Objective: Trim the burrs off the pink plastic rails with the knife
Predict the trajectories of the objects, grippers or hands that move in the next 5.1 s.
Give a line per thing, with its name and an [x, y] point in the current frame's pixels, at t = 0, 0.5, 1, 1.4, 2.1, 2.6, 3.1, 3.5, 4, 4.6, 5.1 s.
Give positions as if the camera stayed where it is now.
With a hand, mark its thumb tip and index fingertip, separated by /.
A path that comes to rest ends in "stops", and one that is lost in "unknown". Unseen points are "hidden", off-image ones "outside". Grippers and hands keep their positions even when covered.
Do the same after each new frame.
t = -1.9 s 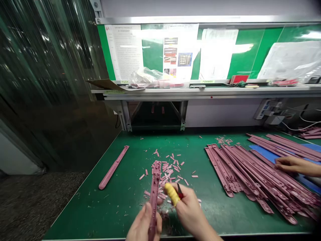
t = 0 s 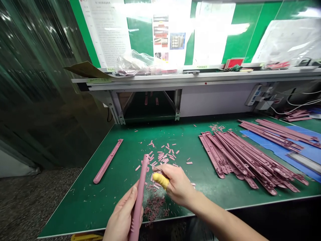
red-handled trimming knife: [157, 171] [150, 173] [160, 208] [152, 183] [157, 167] [150, 182] [151, 200] [157, 160] [153, 165] [148, 226] [147, 212]
pink plastic rail: [138, 203] [140, 216] [132, 202] [142, 199] [143, 198] [141, 205] [129, 198] [144, 191] [143, 195] [101, 178] [88, 196]
left hand: [140, 185]/[142, 180] [144, 187]/[147, 181] [134, 164]/[137, 159] [143, 171]/[145, 164] [147, 183]/[144, 173] [147, 180]/[146, 168] [131, 159]/[132, 151] [143, 185]/[146, 172] [143, 188]/[145, 175] [102, 189]/[106, 164] [92, 214]/[91, 174]
right hand: [154, 178]/[154, 175] [146, 183]/[157, 182] [150, 226]/[146, 210] [155, 188]/[152, 180] [152, 172]/[156, 166] [148, 190]/[156, 190] [153, 211]/[146, 207] [148, 163]/[154, 173] [149, 170]/[156, 181] [144, 230]/[140, 232] [147, 209]/[145, 211]

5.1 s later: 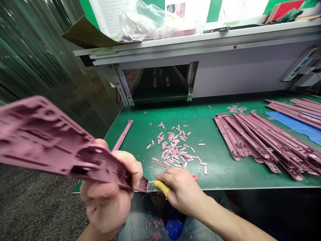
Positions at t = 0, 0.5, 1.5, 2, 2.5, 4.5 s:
red-handled trimming knife: [160, 183] [181, 180] [172, 174] [169, 169] [172, 180] [160, 200]
pink plastic rail: [98, 164] [128, 161] [109, 192] [136, 189] [120, 149] [139, 162]
right hand: [160, 181]/[157, 183] [162, 181]/[163, 187] [171, 175]/[178, 178] [168, 173]/[175, 174] [166, 186]/[173, 181] [160, 216]/[152, 203]

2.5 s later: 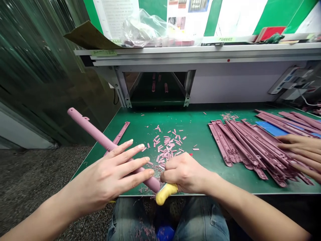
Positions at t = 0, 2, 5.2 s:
red-handled trimming knife: [166, 183] [152, 204] [177, 159]
pink plastic rail: [115, 150] [138, 164] [246, 144]
pink plastic rail: [119, 136] [119, 136] [138, 180]
left hand: [129, 174]/[155, 175] [142, 149]/[140, 141] [147, 183]/[155, 166]
right hand: [159, 189]/[166, 185] [152, 221]/[144, 208] [173, 182]/[173, 167]

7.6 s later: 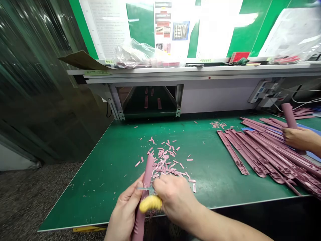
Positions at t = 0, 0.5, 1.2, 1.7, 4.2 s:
red-handled trimming knife: [149, 189] [149, 236] [156, 165] hidden outside
pink plastic rail: [143, 201] [122, 203] [141, 214] [132, 208] outside
left hand: [144, 182]/[147, 174] [128, 156]/[131, 151] [146, 187]/[144, 174] [134, 159]/[134, 150] outside
right hand: [147, 193]/[160, 194] outside [147, 181]/[161, 173] outside outside

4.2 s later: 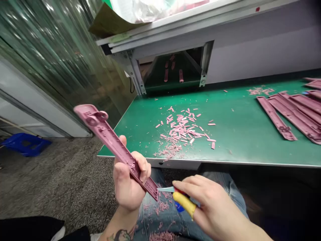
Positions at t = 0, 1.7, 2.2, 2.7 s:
red-handled trimming knife: [173, 190] hidden [209, 172] [216, 175]
pink plastic rail: [120, 153] [182, 188] [159, 133] [151, 150]
left hand: [115, 166]/[123, 139] [197, 208]/[207, 176] [182, 168]/[209, 159] [180, 170]/[204, 160]

